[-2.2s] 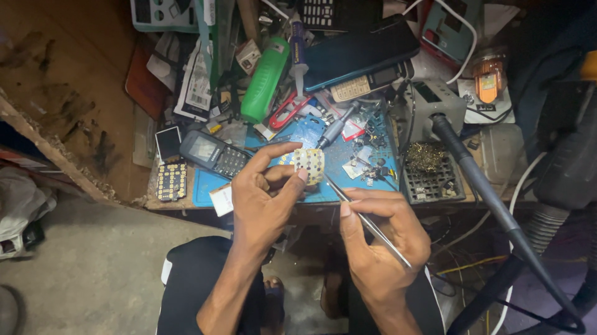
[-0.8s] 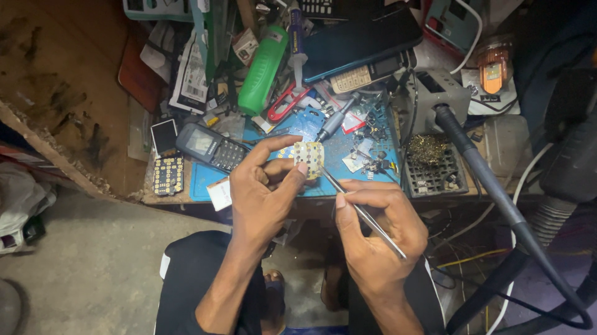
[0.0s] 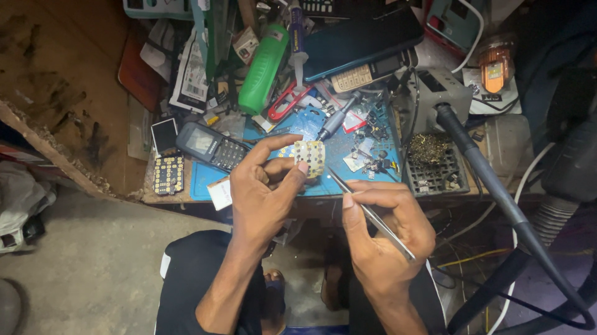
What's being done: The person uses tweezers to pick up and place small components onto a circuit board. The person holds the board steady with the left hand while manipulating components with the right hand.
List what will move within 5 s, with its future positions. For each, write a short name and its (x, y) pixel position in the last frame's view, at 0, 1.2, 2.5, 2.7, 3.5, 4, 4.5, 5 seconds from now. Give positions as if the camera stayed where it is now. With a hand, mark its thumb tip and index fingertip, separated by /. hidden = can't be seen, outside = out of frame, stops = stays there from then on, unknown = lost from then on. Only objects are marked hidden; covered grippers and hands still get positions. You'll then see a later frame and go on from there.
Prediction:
white keypad dome sheet: (310, 157) (310, 158) (311, 158) (311, 158) (304, 157) (300, 154) stops
left hand: (307, 168)/(301, 137) (306, 168)/(300, 139) (308, 168)/(302, 140) (307, 169)/(301, 140) (301, 164)/(293, 135) (290, 161)/(286, 133) stops

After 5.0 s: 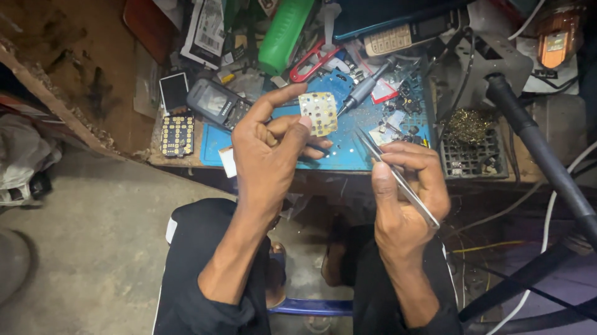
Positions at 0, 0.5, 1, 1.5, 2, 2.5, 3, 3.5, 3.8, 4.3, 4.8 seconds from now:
metal tweezers: (398, 179) (414, 191) (409, 194) (399, 198) (402, 198) (396, 197) (398, 197) (397, 195) stops
right hand: (377, 163)/(385, 162) (389, 173)/(397, 169) (383, 178)/(390, 174) (377, 183)/(382, 179) (377, 181)/(384, 176) (372, 184)/(379, 179) (373, 181)/(378, 181) (373, 178)/(380, 181) (372, 178)/(378, 181) (373, 175)/(377, 178) (371, 175)/(376, 176)

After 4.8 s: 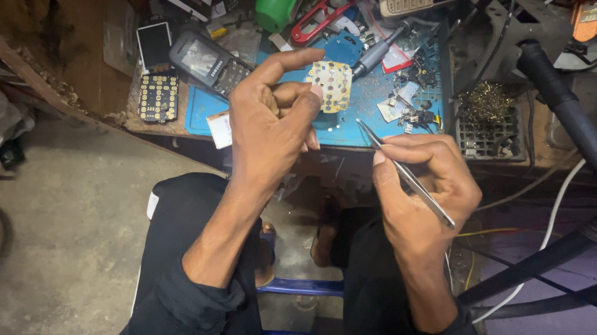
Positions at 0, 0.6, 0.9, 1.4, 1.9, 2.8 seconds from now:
metal tweezers: (406, 174) (405, 176) (408, 177) (424, 178) (412, 180) (402, 175)
tiny round metal dome contact: (357, 120) (362, 119) (364, 120) (371, 111) (366, 107) hidden
left hand: (318, 94)/(319, 55) (321, 91)/(321, 56) (321, 93)/(322, 56) (326, 90)/(324, 52) (333, 94)/(331, 56) (334, 94)/(334, 56)
right hand: (381, 154)/(387, 156) (380, 157)/(386, 153) (383, 157)/(391, 153) (394, 155)/(402, 160) (381, 152)/(390, 151) (373, 148)/(381, 143)

